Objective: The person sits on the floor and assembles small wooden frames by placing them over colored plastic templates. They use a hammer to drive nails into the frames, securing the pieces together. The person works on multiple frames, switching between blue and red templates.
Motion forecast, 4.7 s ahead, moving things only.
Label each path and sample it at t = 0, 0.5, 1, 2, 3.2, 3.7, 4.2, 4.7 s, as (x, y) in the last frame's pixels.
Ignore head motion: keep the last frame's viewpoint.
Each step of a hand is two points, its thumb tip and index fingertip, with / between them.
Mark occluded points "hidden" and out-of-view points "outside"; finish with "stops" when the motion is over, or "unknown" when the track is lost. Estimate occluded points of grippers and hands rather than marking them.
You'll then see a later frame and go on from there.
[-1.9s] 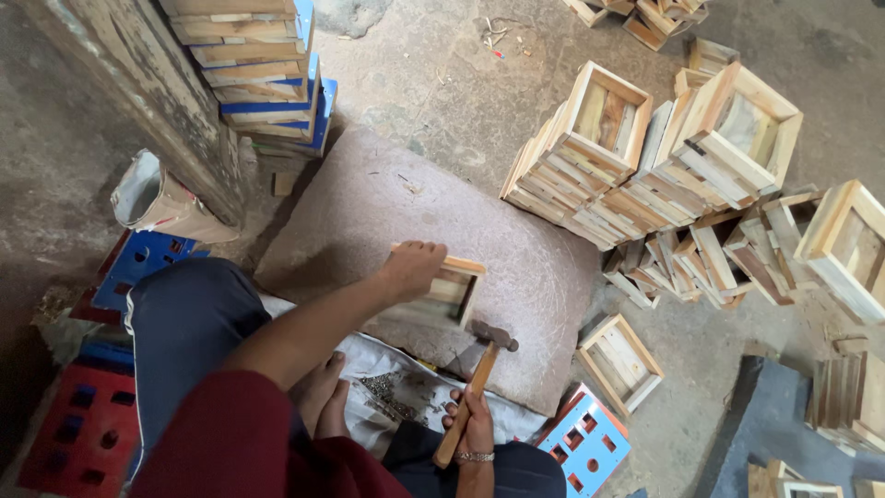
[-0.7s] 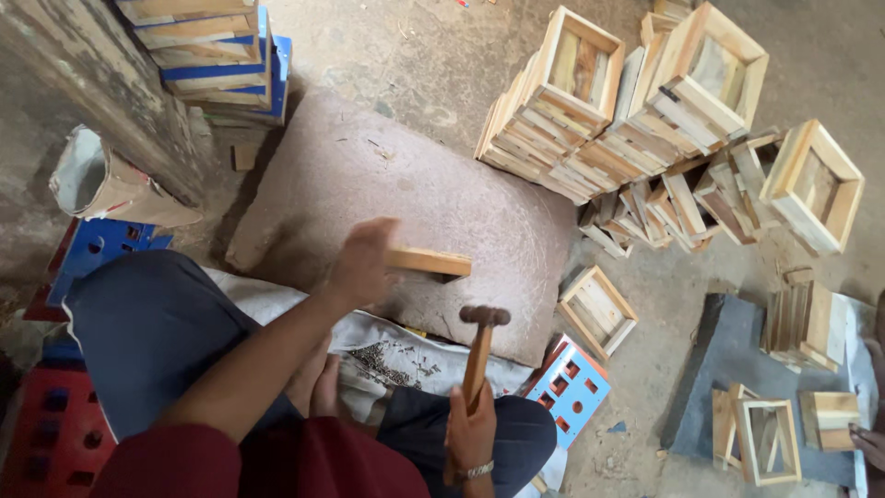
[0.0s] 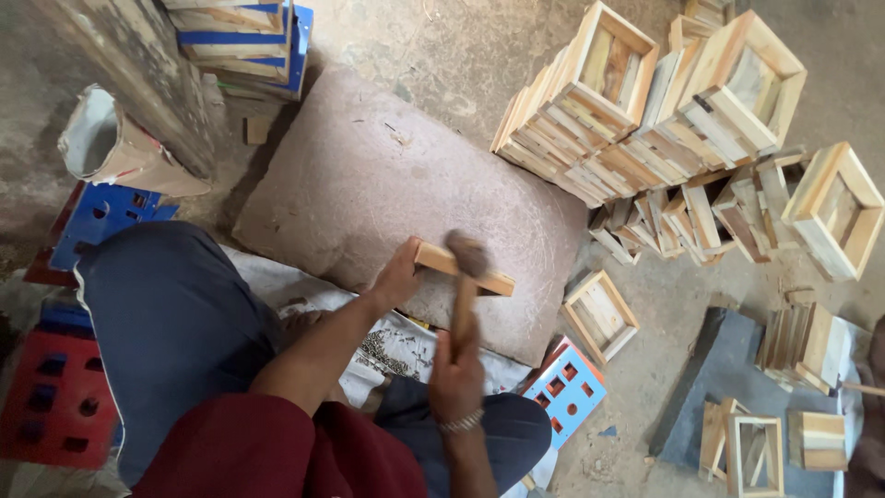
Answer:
wooden-handled ball-peen hammer: (463, 302) (484, 339) (482, 342) (475, 345) (498, 344) stops
small wooden box frame: (463, 271) (414, 263) (438, 274) stops
light blue plastic plate with cutouts: (563, 393) (563, 393) (563, 393) (576, 365) (433, 255) stops
left hand: (423, 266)/(421, 246) (392, 257)/(380, 251) (505, 323)/(510, 325) (563, 386)/(563, 382) (408, 251)/(397, 239) (403, 250)/(399, 237) (393, 262)/(398, 254) (392, 256)/(392, 258)
right hand: (444, 334)/(474, 314) (458, 351)/(465, 351) (466, 345)/(466, 346) (459, 354)/(459, 351) (430, 294)/(476, 266) (438, 314)/(465, 282) (443, 311)/(465, 282) (451, 309)/(471, 276)

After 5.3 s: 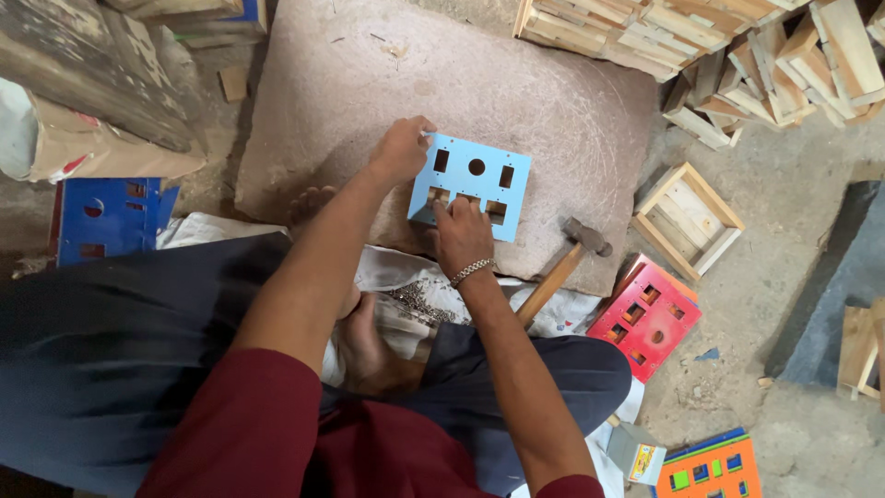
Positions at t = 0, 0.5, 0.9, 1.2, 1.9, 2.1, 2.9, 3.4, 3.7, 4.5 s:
wooden-handled ball-peen hammer: (556, 277) (556, 277) (556, 277) (561, 281) (562, 290) (562, 290) (571, 281) (564, 270) (546, 221) (543, 208)
left hand: (423, 142)/(430, 131) (426, 141)/(432, 133) (445, 283)/(450, 279) (420, 300)/(420, 298) (474, 301)/(475, 295) (489, 254)/(497, 246) (515, 159)/(517, 156) (517, 162)/(521, 160) (512, 161)/(519, 140) (510, 167)/(502, 122)
right hand: (432, 233)/(436, 206) (434, 228)/(432, 208) (516, 278)/(548, 261) (528, 285)/(565, 285) (541, 300)/(553, 296) (543, 300)/(553, 295) (560, 297)/(555, 281) (534, 301)/(567, 284) (523, 266)/(556, 238) (526, 250)/(553, 217)

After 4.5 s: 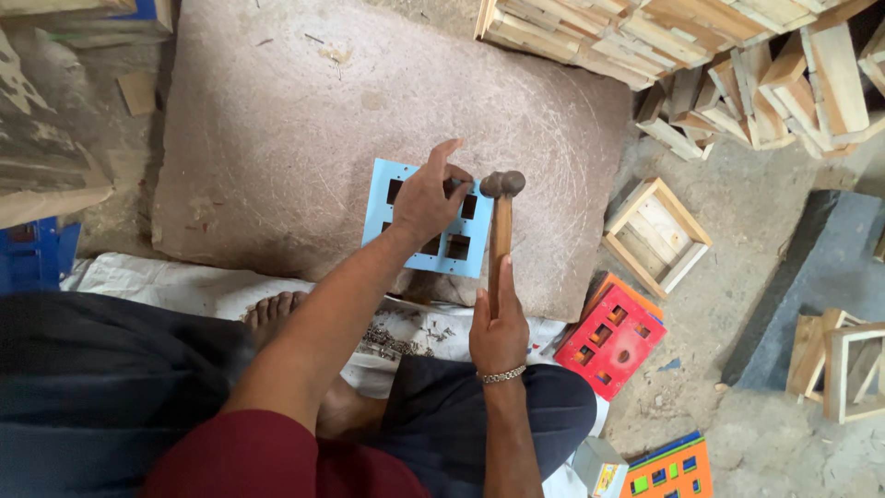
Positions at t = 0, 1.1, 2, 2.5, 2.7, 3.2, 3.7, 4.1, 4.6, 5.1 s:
wooden-handled ball-peen hammer: (501, 242) (517, 275) (520, 321) (519, 322) (523, 321) (522, 315) (522, 312) (478, 289) (436, 229) (437, 227)
left hand: (466, 189)/(456, 140) (444, 184)/(446, 150) (384, 351)/(384, 346) (409, 263)/(412, 261) (395, 176)/(399, 170) (404, 171)/(407, 171) (407, 175)/(412, 172) (404, 179)/(410, 178) (405, 179)/(390, 145) (406, 178)/(386, 145)
right hand: (482, 289)/(511, 254) (486, 316)/(527, 289) (502, 337)/(535, 312) (499, 337)/(533, 311) (500, 337)/(533, 312) (501, 333)/(534, 308) (498, 331)/(534, 307) (454, 332)/(489, 300) (431, 282)/(447, 238) (432, 278)/(449, 238)

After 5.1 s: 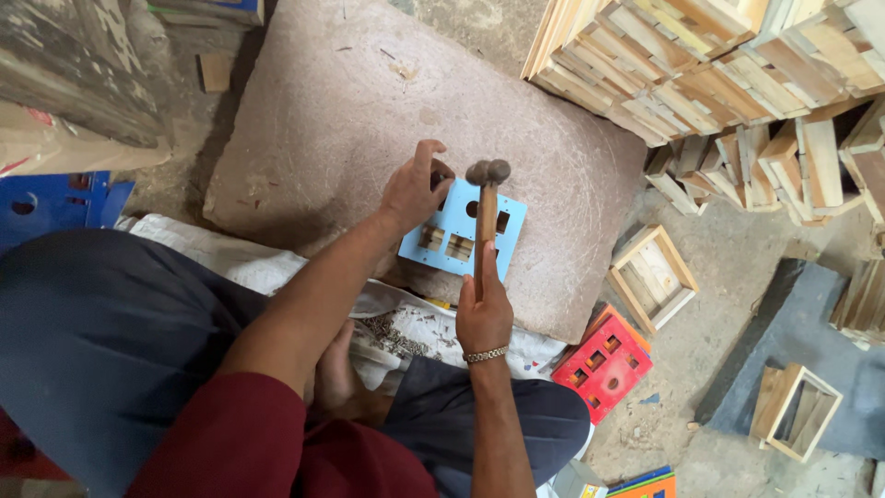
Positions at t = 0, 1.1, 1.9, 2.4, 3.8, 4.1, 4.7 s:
wooden-handled ball-peen hammer: (485, 225) (509, 233) (535, 329) (550, 323) (525, 360) (497, 366) (506, 322)
small wooden box frame: hidden hidden hidden (498, 219) (437, 230) (457, 227) (449, 237)
light blue plastic plate with cutouts: (463, 228) (463, 228) (460, 227) (473, 222) (433, 227) (453, 226) (450, 238)
left hand: (449, 181)/(439, 148) (436, 174)/(434, 155) (451, 285)/(520, 216) (475, 285)/(477, 206) (468, 231)/(399, 175) (428, 213)/(386, 177) (406, 244)/(386, 223)
right hand: (467, 273)/(493, 237) (471, 275)/(501, 248) (504, 343)/(543, 331) (506, 365)/(556, 337) (492, 390)/(534, 361) (473, 383)/(509, 355) (489, 341)/(518, 317)

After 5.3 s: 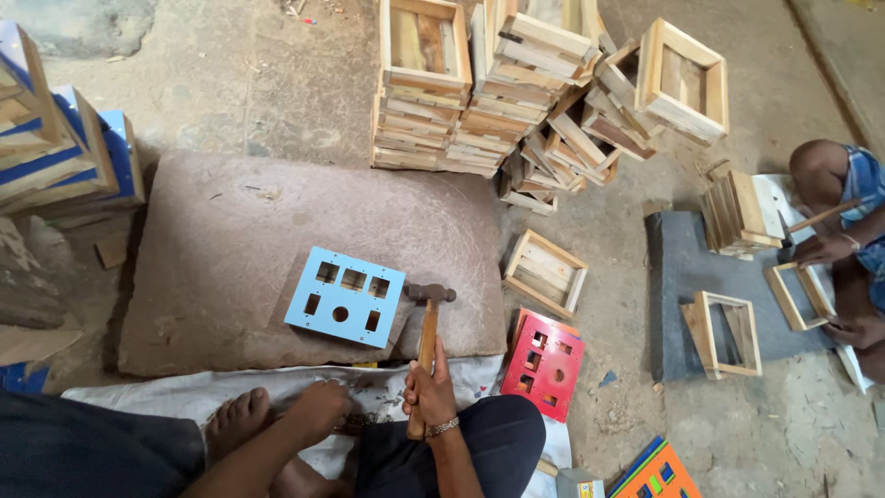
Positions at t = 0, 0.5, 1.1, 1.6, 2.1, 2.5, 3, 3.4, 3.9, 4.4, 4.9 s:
wooden-handled ball-peen hammer: (426, 346) (425, 347) (421, 353) (425, 344) (424, 337) (423, 323) (408, 299) (406, 298) (431, 315) (442, 330) (442, 335)
left hand: (339, 424)/(349, 414) (334, 422)/(333, 415) (372, 369)/(367, 373) (372, 277)/(374, 271) (377, 268)/(380, 263) (381, 271)/(382, 267) (378, 272)/(368, 242) (380, 273)/(365, 238) (377, 270)/(379, 253) (384, 260)/(384, 259) (374, 271)/(375, 265)
right hand: (413, 365)/(438, 338) (414, 364)/(439, 337) (408, 372)/(432, 342) (412, 367)/(437, 338) (410, 362)/(435, 334) (408, 367)/(434, 331) (402, 345)/(416, 309) (403, 344)/(412, 305) (419, 356)/(439, 323) (423, 367)/(450, 337) (424, 368)/(452, 337)

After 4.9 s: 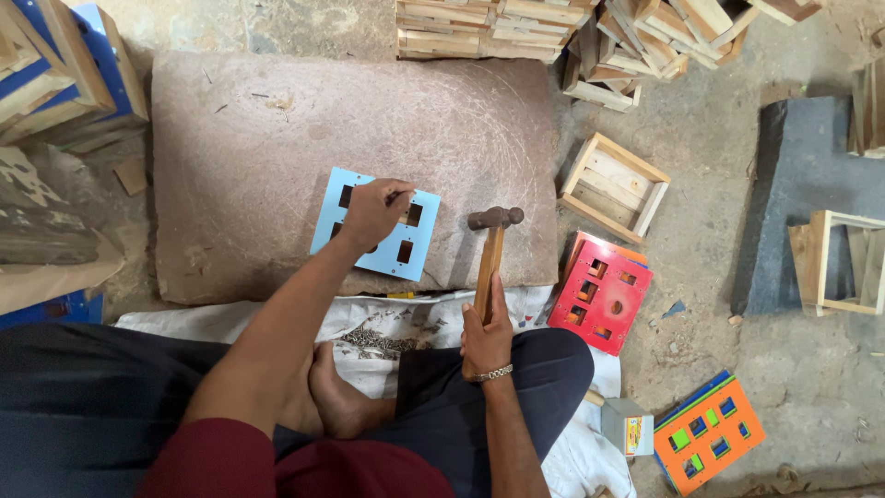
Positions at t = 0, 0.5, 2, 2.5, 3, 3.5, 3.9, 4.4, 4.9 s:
wooden-handled ball-peen hammer: (487, 271) (487, 269) (449, 226) (458, 225) (454, 215) (452, 216) (452, 227) (494, 287) (495, 297)
left hand: (410, 196)/(411, 188) (414, 194)/(417, 191) (415, 194)/(393, 178) (415, 194)/(396, 173) (411, 195)/(393, 169) (400, 189)/(391, 174) (399, 188)/(389, 174) (422, 324)/(420, 322) (390, 362)/(390, 363)
right hand: (465, 307)/(498, 274) (466, 307)/(499, 274) (443, 281)/(457, 241) (451, 281)/(466, 242) (449, 274)/(465, 236) (444, 270)/(460, 233) (442, 278)/(460, 242) (478, 306)/(488, 291) (474, 316)/(488, 295)

